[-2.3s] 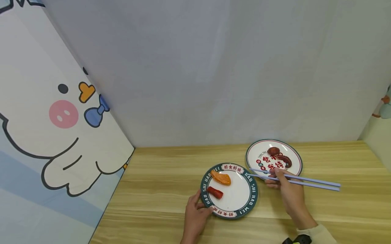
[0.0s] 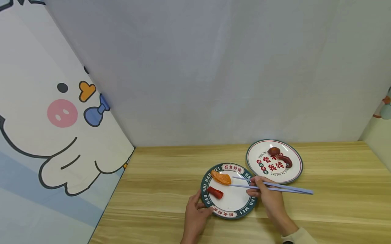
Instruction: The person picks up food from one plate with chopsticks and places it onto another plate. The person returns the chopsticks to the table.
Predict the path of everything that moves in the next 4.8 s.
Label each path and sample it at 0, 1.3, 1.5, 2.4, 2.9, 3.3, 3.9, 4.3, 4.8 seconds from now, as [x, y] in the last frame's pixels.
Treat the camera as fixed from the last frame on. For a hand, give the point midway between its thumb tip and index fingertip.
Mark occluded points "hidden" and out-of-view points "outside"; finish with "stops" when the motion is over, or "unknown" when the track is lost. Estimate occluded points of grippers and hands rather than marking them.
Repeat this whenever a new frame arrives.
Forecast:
pair of lavender chopsticks: [273, 186] [264, 188] [262, 188] [258, 187] stops
right hand: [248, 175] [240, 175] stops

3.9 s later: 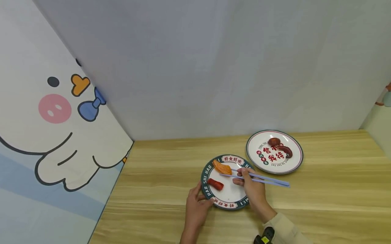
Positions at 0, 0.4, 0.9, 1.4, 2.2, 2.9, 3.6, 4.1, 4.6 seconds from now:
pair of lavender chopsticks: [256, 178] [256, 178] [258, 178] [259, 178] [261, 178] [265, 177] [271, 177] [276, 175] [280, 175]
orange food piece: [222, 168] [223, 168] [223, 167] [224, 169] [224, 169] [227, 167] [232, 165] [235, 163] [238, 163]
right hand: [235, 167] [236, 166] [237, 166] [237, 166] [239, 165] [243, 164] [248, 163] [252, 161] [255, 161]

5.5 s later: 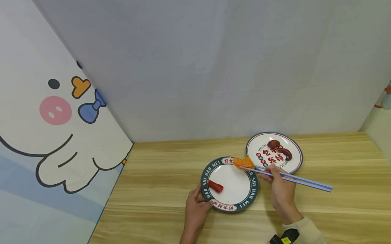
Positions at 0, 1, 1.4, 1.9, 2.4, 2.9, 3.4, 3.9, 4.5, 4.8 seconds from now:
pair of lavender chopsticks: [287, 177] [296, 174] [301, 172] [304, 172] [308, 170] [311, 170] [313, 170] [313, 169] [313, 167] [311, 166]
orange food piece: [244, 163] [251, 158] [256, 156] [259, 154] [262, 153] [265, 153] [267, 152] stops
right hand: [262, 161] [271, 158] [275, 156] [278, 154] [282, 154] [285, 153] stops

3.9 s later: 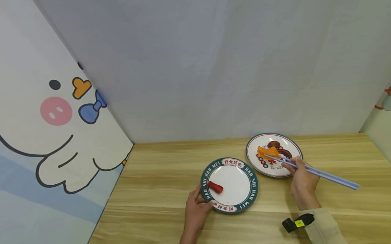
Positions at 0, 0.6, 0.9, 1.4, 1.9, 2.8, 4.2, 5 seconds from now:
pair of lavender chopsticks: [312, 170] [311, 168] [310, 167] [307, 166] [306, 166] [304, 164] [303, 162] [301, 161]
right hand: [286, 153] [286, 152] [285, 152] [284, 152] [282, 151] [281, 150] [280, 148] [278, 148]

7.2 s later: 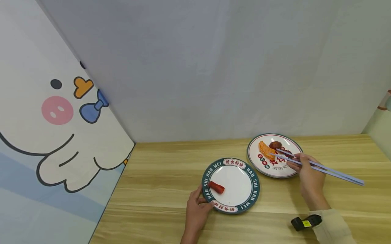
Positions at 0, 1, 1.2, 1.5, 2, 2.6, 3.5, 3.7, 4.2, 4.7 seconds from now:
pair of lavender chopsticks: [318, 166] [319, 171] [312, 171] [304, 172] [293, 176] [280, 182] [268, 186] [267, 186] [262, 187] [258, 188]
right hand: [290, 151] [285, 153] [281, 155] [273, 157] [262, 162] [252, 169] [243, 175] [241, 176] [238, 178] [235, 179]

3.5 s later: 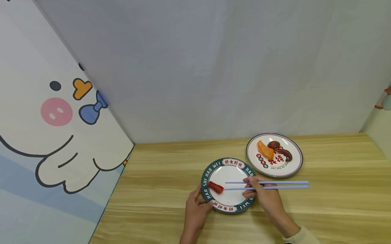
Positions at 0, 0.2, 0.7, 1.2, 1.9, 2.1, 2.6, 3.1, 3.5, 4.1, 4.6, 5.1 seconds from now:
pair of lavender chopsticks: [267, 185] [265, 185] [261, 186] [257, 187] [255, 188] [254, 188] [255, 188] [261, 187] [264, 186] [269, 185] [273, 185] [278, 183]
red food piece: [216, 187] [216, 187] [216, 187] [216, 187] [216, 187] [215, 187] [220, 186] [222, 185] [223, 182] [227, 179] [230, 177] [234, 175]
right hand: [242, 175] [240, 176] [237, 178] [234, 179] [232, 181] [231, 181] [231, 180] [235, 179] [238, 177] [243, 175] [246, 173] [251, 171]

